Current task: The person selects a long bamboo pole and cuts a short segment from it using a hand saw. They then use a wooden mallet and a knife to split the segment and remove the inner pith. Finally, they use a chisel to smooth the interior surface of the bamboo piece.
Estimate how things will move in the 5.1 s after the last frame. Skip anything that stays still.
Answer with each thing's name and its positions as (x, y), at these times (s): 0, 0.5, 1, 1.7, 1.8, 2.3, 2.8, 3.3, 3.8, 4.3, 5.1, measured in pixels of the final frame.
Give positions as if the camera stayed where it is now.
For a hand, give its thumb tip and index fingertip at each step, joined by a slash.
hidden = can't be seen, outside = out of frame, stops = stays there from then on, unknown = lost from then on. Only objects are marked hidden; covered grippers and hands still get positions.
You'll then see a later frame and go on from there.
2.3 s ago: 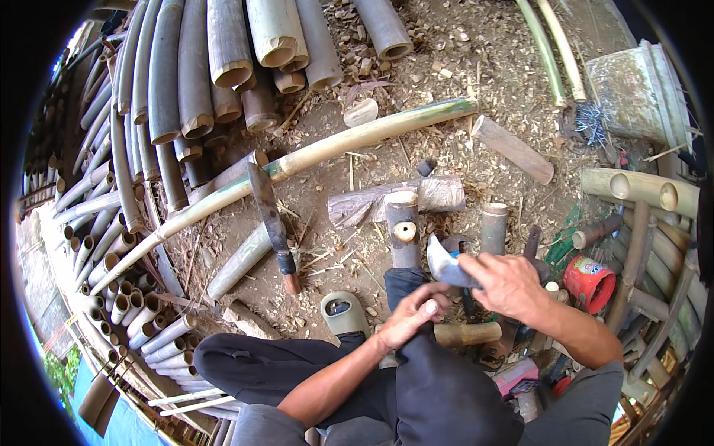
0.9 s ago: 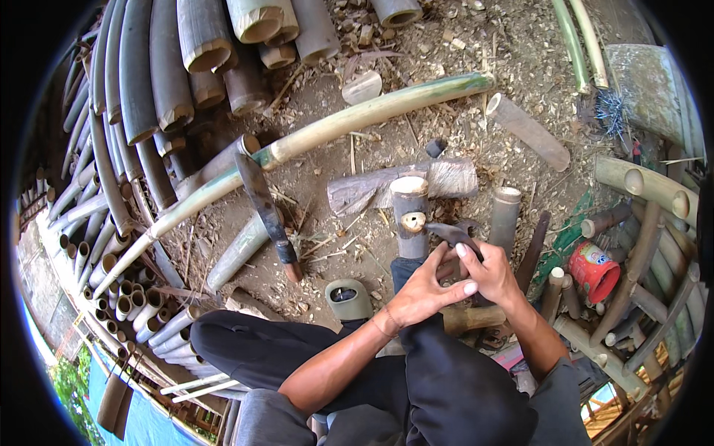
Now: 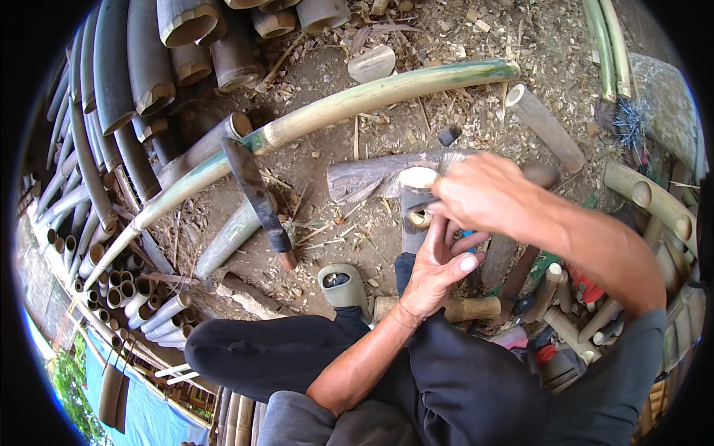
curved carving knife with dark handle: (474, 195) (480, 249) (385, 265) (381, 265) (378, 268) (389, 268) (426, 267) (378, 252) (386, 255) (384, 236) (412, 258)
left hand: (477, 259)/(457, 203) (464, 321)/(453, 263) (372, 294)/(356, 278) (346, 273)/(348, 264) (348, 281)/(349, 273) (359, 277)/(358, 273) (411, 306)/(400, 289) (348, 266)/(341, 253) (359, 282)/(350, 266) (373, 239)/(370, 234) (409, 294)/(401, 261)
right hand: (441, 209)/(457, 203) (467, 241)/(461, 243) (388, 245)/(371, 263) (406, 243)/(386, 244) (403, 250)/(388, 250) (409, 247)/(393, 248) (423, 253)/(413, 257) (393, 236)/(378, 235) (384, 241)/(371, 251) (423, 224)/(407, 224) (408, 252)/(403, 258)

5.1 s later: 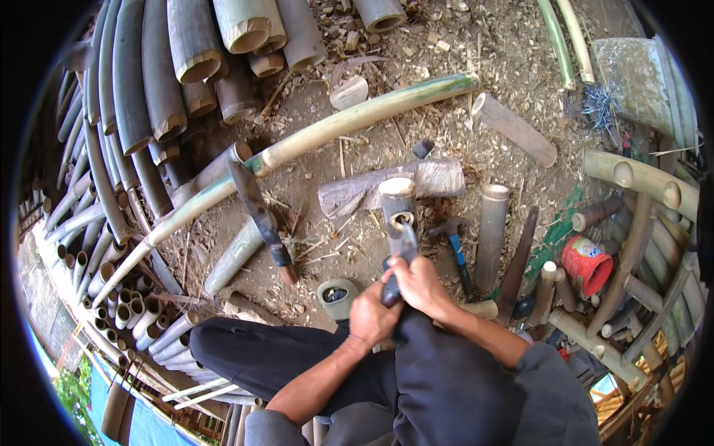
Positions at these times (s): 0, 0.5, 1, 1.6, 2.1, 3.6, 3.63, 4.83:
curved carving knife with dark handle: (399, 265) (367, 218) (444, 247) (435, 244) (437, 242) (453, 255) (453, 255) (406, 268)
left hand: (401, 300)/(391, 270) (367, 231)/(357, 232) (440, 311)/(406, 278) (423, 230)/(442, 233) (429, 230)/(439, 245) (428, 237)/(450, 231) (428, 238)/(449, 231) (407, 254)/(403, 266)
right hand: (394, 259)/(391, 266) (406, 225)/(391, 223) (434, 264)/(427, 239) (447, 256)/(441, 236) (445, 257)/(440, 237) (458, 263)/(450, 244) (456, 265)/(450, 245) (403, 284)/(406, 260)

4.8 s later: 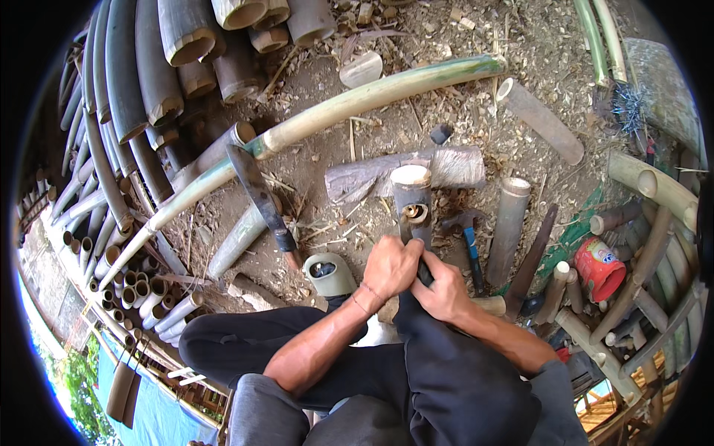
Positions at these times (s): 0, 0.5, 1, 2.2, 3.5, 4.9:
curved carving knife with dark handle: (417, 261) (464, 256) (461, 253) (466, 224) (458, 255) (380, 241)
left hand: (419, 246)/(415, 257) (440, 237)/(464, 230) (441, 232)/(463, 227) (423, 219)/(442, 214) (442, 320)/(433, 269) (364, 255)/(356, 245)
right hand: (413, 277)/(418, 252) (464, 266)/(465, 240) (463, 267)/(466, 243) (452, 245)/(453, 231) (446, 251)/(445, 249) (418, 220)/(395, 225)

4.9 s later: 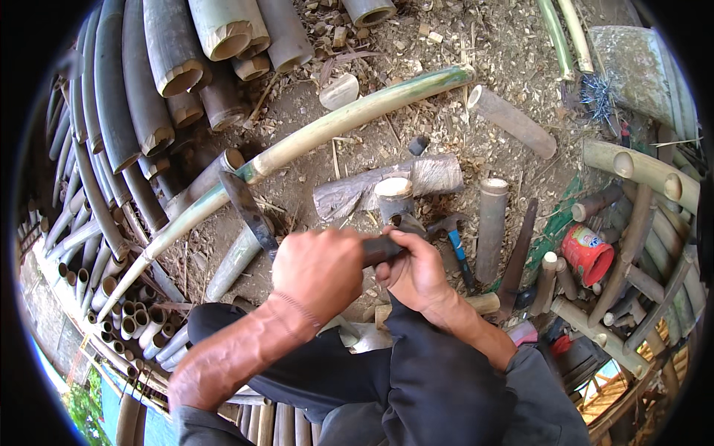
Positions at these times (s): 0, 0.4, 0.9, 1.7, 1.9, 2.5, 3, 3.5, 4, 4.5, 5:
curved carving knife with dark handle: (368, 251) (355, 259) (418, 264) (391, 276) (361, 266) (395, 261) (374, 216) (414, 273) (439, 242) (442, 202) (439, 232)
left hand: (354, 265)/(346, 257) (331, 260)/(330, 253) (415, 305)/(399, 289) (355, 283)/(359, 274) (328, 274)/(330, 265) (394, 296)/(386, 279) (380, 225)/(371, 225) (411, 326)/(378, 294) (439, 231)/(440, 244) (399, 221)/(420, 214) (415, 227)/(435, 232)
right hand: (403, 227)/(381, 234) (389, 244)/(366, 243) (410, 250)/(403, 257) (403, 261)/(390, 260) (382, 256)/(365, 255) (383, 256)/(382, 264) (417, 219)/(401, 218) (418, 262)/(401, 254) (443, 260)/(443, 239) (425, 239)/(421, 226) (442, 250)/(442, 236)

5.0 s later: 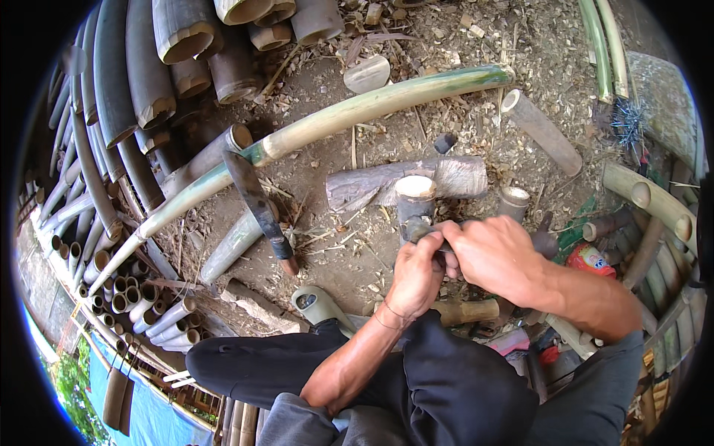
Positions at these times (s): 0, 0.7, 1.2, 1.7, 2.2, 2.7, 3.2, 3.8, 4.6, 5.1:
curved carving knife with dark handle: (457, 241) (449, 262) (472, 238) (415, 264) (470, 258) (423, 268) (449, 246) (459, 198) (372, 259) (410, 223)
left hand: (433, 232)/(453, 240) (437, 247)/(456, 251) (440, 236)/(464, 239) (417, 251)/(413, 276) (445, 238)/(468, 231) (421, 247)/(419, 278) (450, 236)/(453, 249) (404, 218)/(441, 226) (350, 285)/(342, 267) (413, 234)/(401, 235)
right hand: (458, 260)/(459, 244) (449, 276)/(455, 253) (473, 259)/(470, 243) (407, 279)/(415, 265) (474, 266)/(471, 245) (416, 283)/(420, 261) (451, 263)/(448, 237) (443, 229)/(449, 223) (377, 240)/(358, 256) (444, 223)/(421, 221)

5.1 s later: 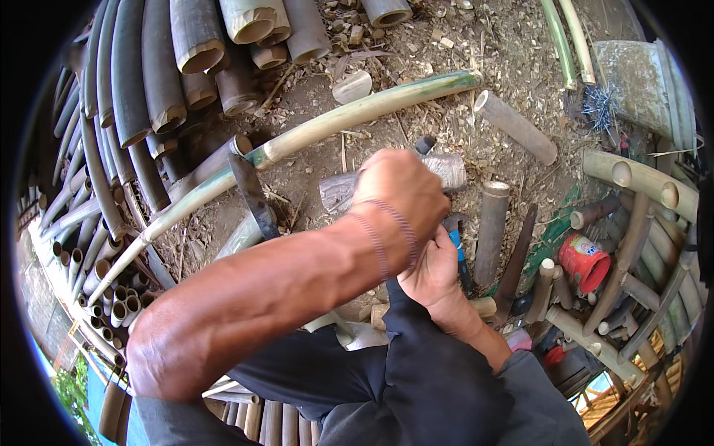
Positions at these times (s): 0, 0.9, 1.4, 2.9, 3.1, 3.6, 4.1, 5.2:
curved carving knife with dark handle: (404, 212) (415, 265) (370, 261) (373, 250) (372, 235) (367, 223) (406, 263) (445, 248)
left hand: (405, 216)/(395, 217) (415, 300)/(403, 286) (334, 269)/(348, 253) (356, 268)/(349, 256) (346, 239)/(339, 235) (350, 221)/(347, 218) (398, 295)/(392, 280) (431, 236)/(447, 253)
right hand: (435, 216)/(414, 212) (411, 249)/(408, 255) (393, 250)/(377, 248) (375, 243)/(370, 241) (400, 224)/(384, 219) (404, 228)/(385, 222) (404, 251)/(401, 257) (449, 260)/(444, 244)

